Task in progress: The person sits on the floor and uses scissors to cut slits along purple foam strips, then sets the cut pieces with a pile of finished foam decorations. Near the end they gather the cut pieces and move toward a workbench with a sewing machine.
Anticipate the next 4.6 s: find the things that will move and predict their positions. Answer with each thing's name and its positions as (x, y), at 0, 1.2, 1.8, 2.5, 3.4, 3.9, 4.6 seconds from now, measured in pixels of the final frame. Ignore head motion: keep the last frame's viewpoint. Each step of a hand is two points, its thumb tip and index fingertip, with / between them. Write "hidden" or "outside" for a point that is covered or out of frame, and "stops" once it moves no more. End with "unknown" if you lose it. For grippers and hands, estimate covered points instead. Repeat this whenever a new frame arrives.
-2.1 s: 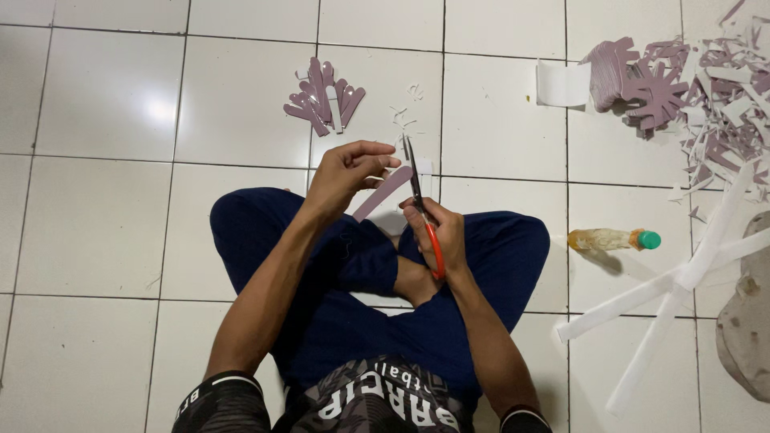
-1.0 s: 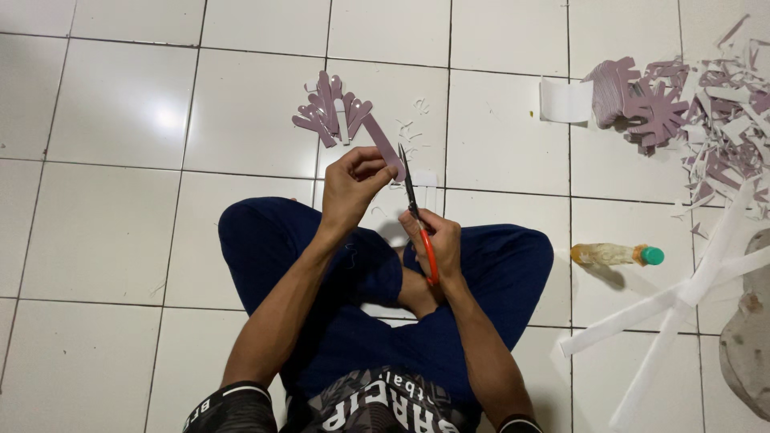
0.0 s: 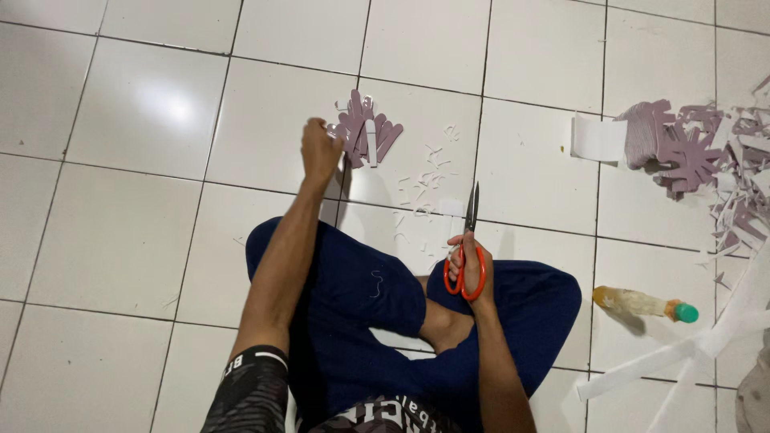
orange-handled scissors: (469, 238) (478, 239) (438, 252) (441, 244) (446, 246) (445, 252) (445, 242)
purple foam strip: hidden hidden (402, 208) (433, 233) (423, 242) (409, 230) (405, 209)
purple foam strip: hidden hidden (414, 204) (445, 212) hidden hidden hidden
left hand: (347, 128)/(327, 109) (473, 230)/(459, 204) (402, 188)/(403, 173) (426, 206)/(427, 193) (430, 214)/(426, 201) (423, 215)/(427, 202) (432, 215)/(420, 192)
right hand: (471, 233)/(450, 246) (486, 234)/(458, 232) (428, 255)/(423, 242) (421, 243)/(424, 231) (428, 251)/(433, 235) (429, 250)/(427, 245) (431, 242)/(429, 244)

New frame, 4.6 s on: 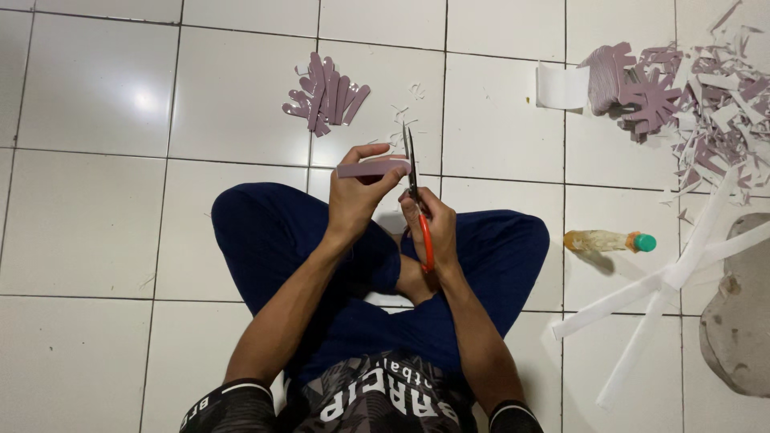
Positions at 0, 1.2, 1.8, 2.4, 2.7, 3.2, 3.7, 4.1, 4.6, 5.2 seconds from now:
orange-handled scissors: (416, 198) (441, 204) (443, 204) (437, 204) (418, 217) (423, 214) (431, 209) (429, 206) stops
purple foam strip: (373, 168) (353, 128) (329, 100) stops
purple foam strip: hidden hidden hidden (399, 176) (403, 181) (415, 193) (400, 198) (403, 208) (383, 190) (379, 155)
left hand: (400, 172)/(387, 151) (339, 131)/(333, 98) (417, 162)/(404, 148) (397, 157)/(397, 144) (393, 157)/(391, 144) (408, 167)/(405, 153) (404, 170)/(404, 155) (415, 176)/(413, 168) (405, 190)/(397, 161) (401, 169)/(386, 142)
right hand: (401, 199)/(402, 203) (431, 200)/(428, 215) (442, 197)/(429, 213) (427, 200)/(420, 213) (403, 217)/(406, 207) (405, 212)/(403, 208) (412, 215)/(414, 204) (408, 211)/(418, 195) (404, 210)/(406, 204) (407, 206)/(405, 207)

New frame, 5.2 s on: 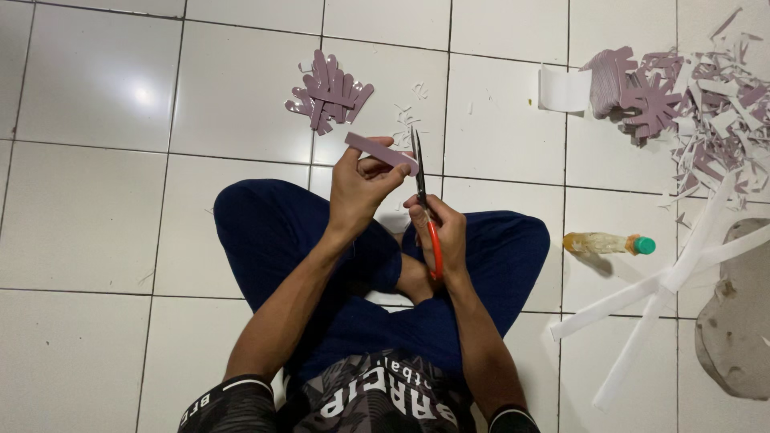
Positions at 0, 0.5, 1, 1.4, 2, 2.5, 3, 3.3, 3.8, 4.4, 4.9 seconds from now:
orange-handled scissors: (426, 206) (422, 208) (451, 200) (459, 201) (450, 179) (439, 178) (434, 178) (430, 175) (428, 174) (444, 172) (459, 172)
purple foam strip: (383, 154) (394, 134) (361, 100) hidden hidden hidden hidden hidden hidden hidden hidden
left hand: (404, 168)/(389, 141) (397, 159)/(393, 131) (347, 105)/(357, 76) (313, 90)/(283, 63) (323, 98)/(323, 83) (334, 91)/(337, 81) (328, 87)/(334, 99) (321, 99)/(326, 104) (338, 115)/(334, 109) (343, 120)/(336, 133) (383, 165)/(380, 150)
right hand: (409, 206)/(407, 206) (406, 211)/(407, 214) (450, 196)/(433, 206) (468, 195)/(442, 204) (436, 184)/(453, 176) (430, 185)/(440, 176) (423, 182)/(436, 174) (421, 178)/(431, 169) (417, 177)/(427, 168) (422, 171)/(461, 156) (391, 220)/(412, 201)

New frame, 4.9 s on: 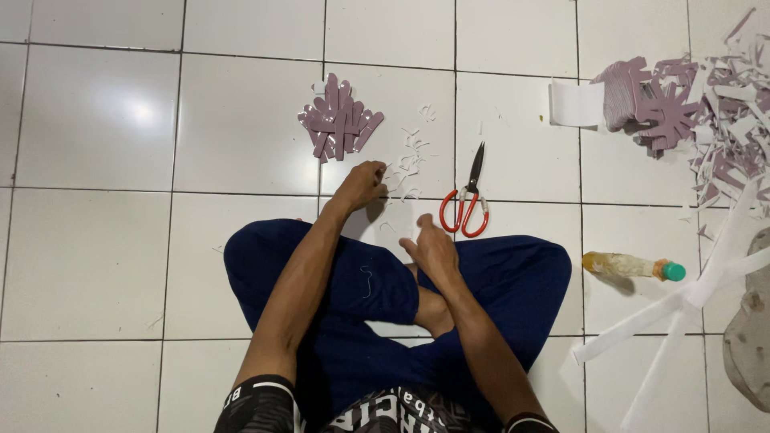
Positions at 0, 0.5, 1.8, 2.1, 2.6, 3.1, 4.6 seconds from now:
bunch of purple foam strips: (339, 118) (339, 118) (339, 118) (339, 118) (339, 118) (339, 118) (400, 166)
small white foam trimmings: (408, 162) (410, 164) (466, 144) (463, 151) stops
left hand: (390, 185)/(387, 170) (364, 142)/(363, 135) (387, 177)/(387, 153) (384, 192)/(380, 176) (296, 219)/(298, 206) (318, 99)/(301, 93) (361, 131)/(335, 117)
right hand: (401, 241)/(422, 221) (343, 229)/(346, 194) (435, 166)/(453, 145) (402, 202)/(413, 183) (401, 210)/(409, 194) (343, 171)/(395, 130) (381, 164)/(403, 147)

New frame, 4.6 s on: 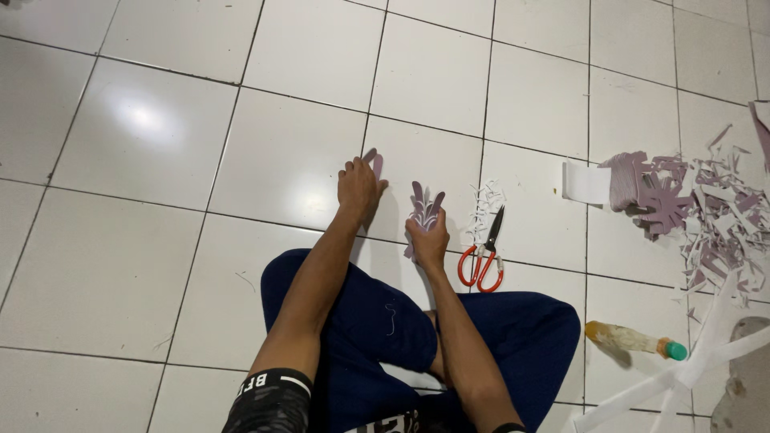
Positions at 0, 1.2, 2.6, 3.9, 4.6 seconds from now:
orange-handled scissors: (487, 250) (487, 250) (491, 259) (515, 430) outside
bunch of purple foam strips: (425, 216) (430, 261) (412, 254) (507, 399) (631, 427)
left hand: (388, 178)/(366, 163) (446, 271)/(445, 248) (435, 243)/(429, 238) (503, 417)/(519, 395) outside/(613, 430)
right hand: (405, 211)/(426, 199) (467, 249)/(442, 223) (470, 237)/(469, 253) (502, 413)/(495, 411) outside

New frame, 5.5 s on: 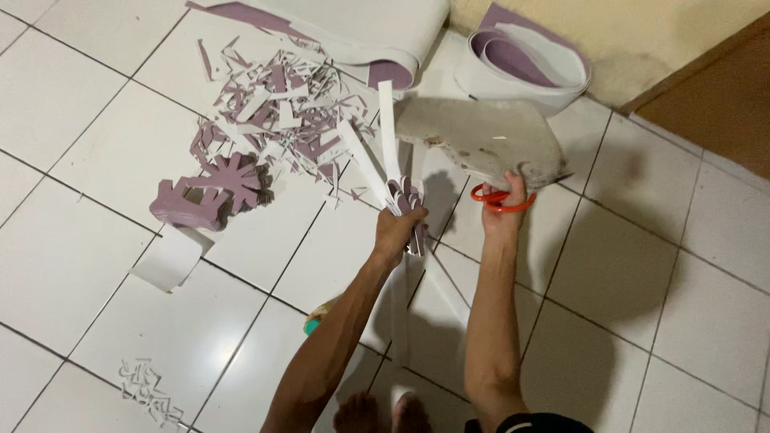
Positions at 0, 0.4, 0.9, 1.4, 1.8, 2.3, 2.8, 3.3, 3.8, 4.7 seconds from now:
orange-handled scissors: (515, 195) (572, 258) (567, 305) outside hidden hidden hidden outside hidden hidden
bunch of purple foam strips: (408, 213) (420, 174) (365, 262) hidden hidden hidden hidden hidden hidden hidden
worn gray seat pad: (484, 140) (535, 166) (362, 189) hidden hidden hidden hidden outside hidden hidden
left hand: (425, 210)/(421, 211) (444, 173)/(448, 172) (445, 302)/(412, 247) unknown
right hand: (513, 169)/(516, 166) (529, 229)/(541, 207) (549, 277)/(525, 304) outside unknown

